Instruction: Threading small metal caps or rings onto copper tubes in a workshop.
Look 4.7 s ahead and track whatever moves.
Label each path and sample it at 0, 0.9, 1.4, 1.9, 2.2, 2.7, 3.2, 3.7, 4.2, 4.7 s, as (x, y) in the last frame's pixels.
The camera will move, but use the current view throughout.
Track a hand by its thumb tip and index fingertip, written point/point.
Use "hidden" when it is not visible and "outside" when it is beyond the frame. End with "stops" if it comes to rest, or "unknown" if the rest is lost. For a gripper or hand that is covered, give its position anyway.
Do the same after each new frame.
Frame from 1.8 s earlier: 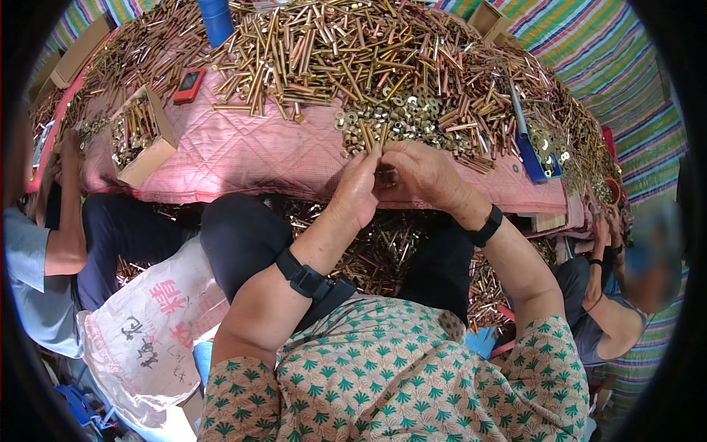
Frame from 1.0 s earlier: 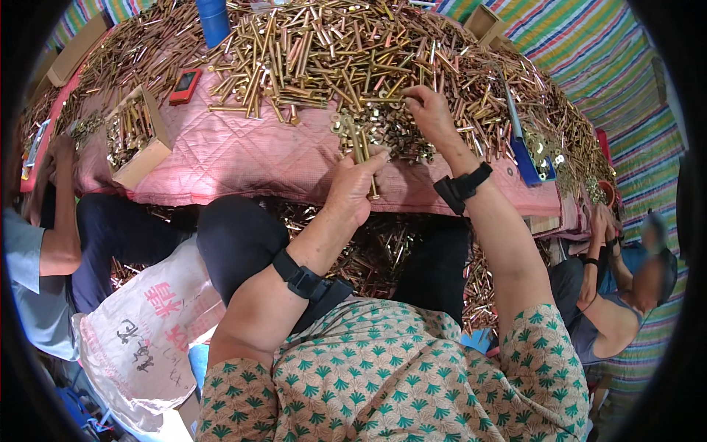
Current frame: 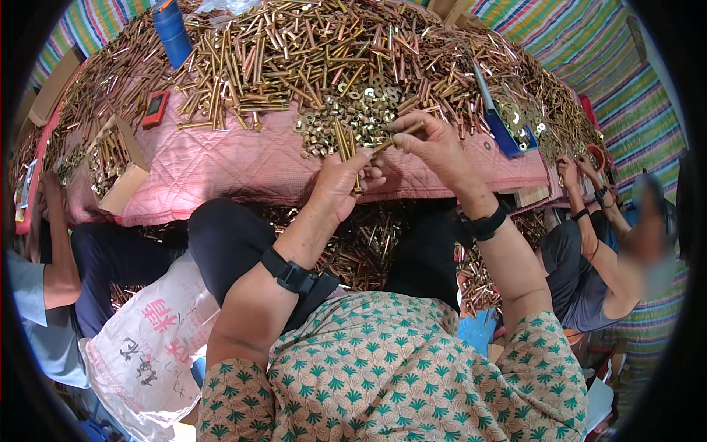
bunch of brass-colored bolts: (346, 145) (366, 151) (359, 147) (360, 149) (367, 153) (372, 157) (378, 158) (346, 149) (354, 152) (370, 159)
long brass-colored bolt: (397, 138) (407, 149) (395, 137) (395, 138) (401, 144) (413, 149) (416, 160) (376, 139) (385, 146) (403, 156)
copper sleeve tube: hidden hidden (446, 121) (445, 124) (443, 121) (450, 121) (425, 153) (378, 137) (386, 143) (404, 156)
left hand: (369, 149)/(375, 149) (386, 155)/(391, 153) (384, 157)/(382, 156) (385, 160)/(382, 155) (389, 165)/(385, 161) (396, 172)/(390, 168) (401, 171)/(399, 168) (371, 155)/(368, 153) (378, 161)/(373, 158) (392, 172)/(388, 170)
right hand: (397, 141)/(393, 125) (411, 141)/(407, 142) (456, 134)/(450, 134) (441, 151)/(438, 145) (437, 148)/(436, 141) (452, 121)/(447, 119) (432, 148)/(432, 146) (414, 140)/(412, 141) (418, 140)/(411, 134) (433, 144)/(425, 136)

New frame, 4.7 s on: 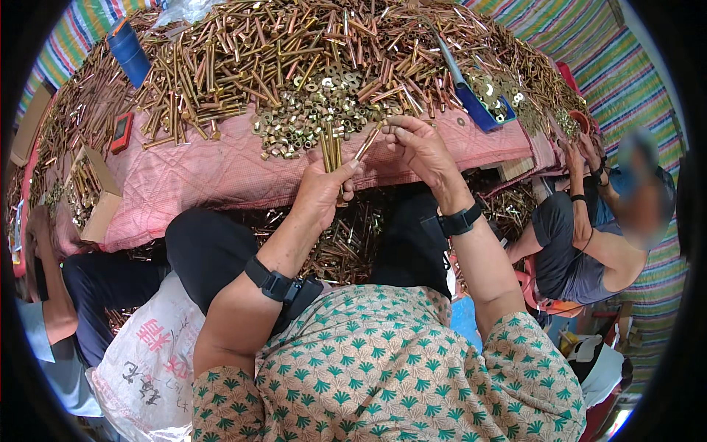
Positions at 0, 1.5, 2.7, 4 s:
long brass-colored bolt: (367, 144) (382, 158) (378, 153) hidden
copper sleeve tube: (367, 144) (382, 158) (378, 153) hidden
small metal nut: (386, 128) (401, 139) (395, 133) hidden
left hand: (357, 163)/(353, 161) (364, 174)/(362, 173) (364, 168)/(363, 169) (354, 166)/(351, 162)
right hand: (398, 128)/(389, 120) (405, 141)/(398, 130) (397, 127)/(399, 131) (389, 125)/(391, 128)

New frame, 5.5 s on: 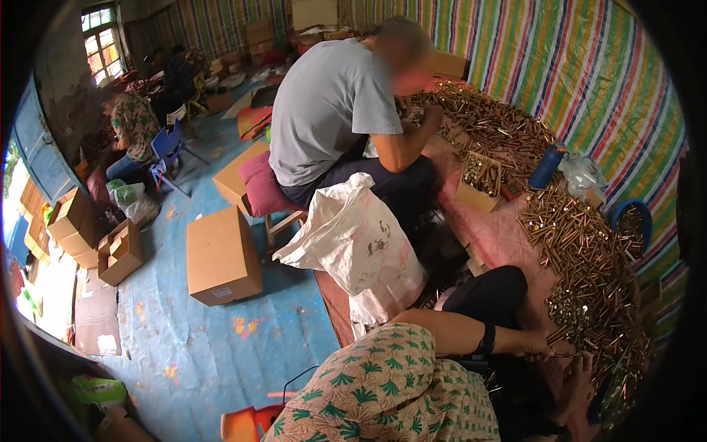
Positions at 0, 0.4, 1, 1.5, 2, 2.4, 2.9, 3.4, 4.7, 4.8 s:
bunch of brass-colored bolts: (555, 337) (535, 326) (529, 312) (531, 325) (527, 335) (527, 334) (529, 336) (527, 340) stops
left hand: (551, 355)/(551, 351) (531, 344)/(528, 343) (538, 316)/(536, 325) (528, 339)/(536, 335) (522, 350)/(523, 353) (524, 346)/(525, 349) (527, 346)/(526, 350) (518, 354)/(524, 351) (523, 353)/(521, 357) (523, 351)/(520, 356)
right hand: (580, 358)/(581, 354) (543, 373)/(543, 368) (549, 389)/(555, 371) (548, 409)/(552, 391) (547, 422)/(549, 406) (539, 430)/(539, 417) (543, 430)/(542, 418) unknown

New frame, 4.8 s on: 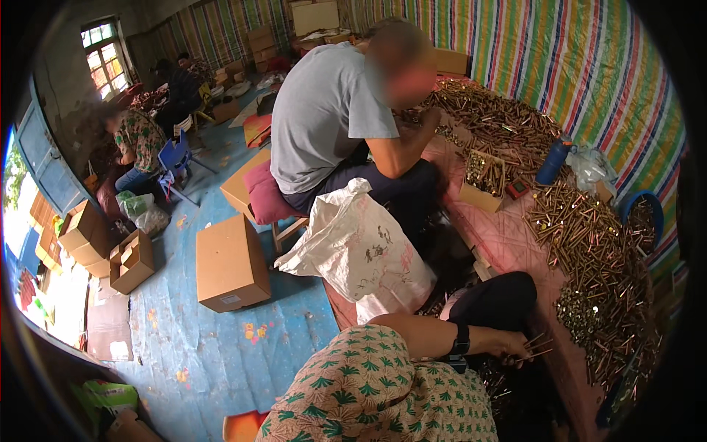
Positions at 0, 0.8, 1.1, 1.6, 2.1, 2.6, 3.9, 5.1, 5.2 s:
right hand: (552, 431)/(557, 418) (557, 418)/(569, 403) (554, 422)/(570, 408) (559, 418)/(575, 410) unknown

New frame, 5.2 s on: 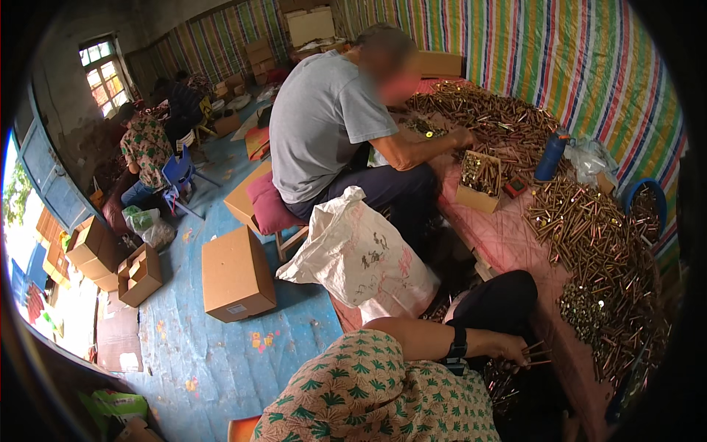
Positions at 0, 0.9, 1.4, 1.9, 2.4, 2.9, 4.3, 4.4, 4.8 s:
bunch of brass-colored bolts: (536, 354) (536, 354) (536, 355) (536, 354) (536, 355) (536, 354) (536, 352) (535, 350) (560, 355)
left hand: (524, 365)/(524, 367) (525, 365)/(524, 367) (524, 364)/(523, 366) (524, 366)/(524, 367) (525, 365)/(525, 367) (526, 366)/(525, 368) (524, 363)/(525, 366) (524, 362)/(524, 365) (551, 365)/(549, 368)

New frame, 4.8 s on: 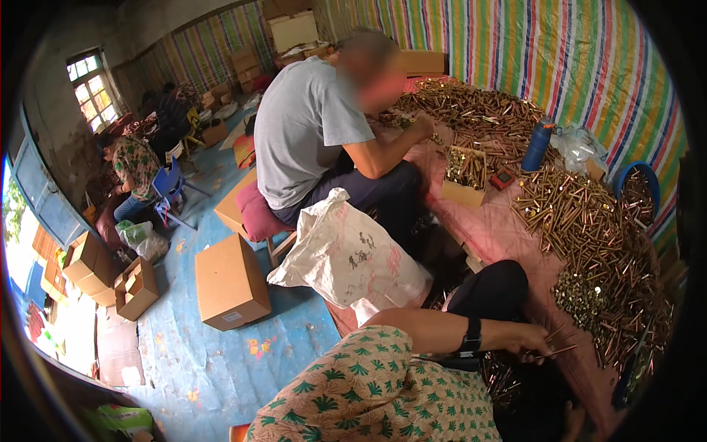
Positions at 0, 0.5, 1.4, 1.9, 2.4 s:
bunch of brass-colored bolts: (558, 343) (582, 339) (579, 315) (576, 314) (574, 322)
left hand: (550, 354)/(548, 357) (583, 353)/(582, 354) (580, 325)/(580, 326) (575, 326)/(575, 327) (571, 336)/(571, 335)
right hand: (571, 401)/(580, 395) (566, 403)/(576, 399) (599, 357)/(603, 352) (589, 337)/(596, 330) (592, 338)/(593, 339)

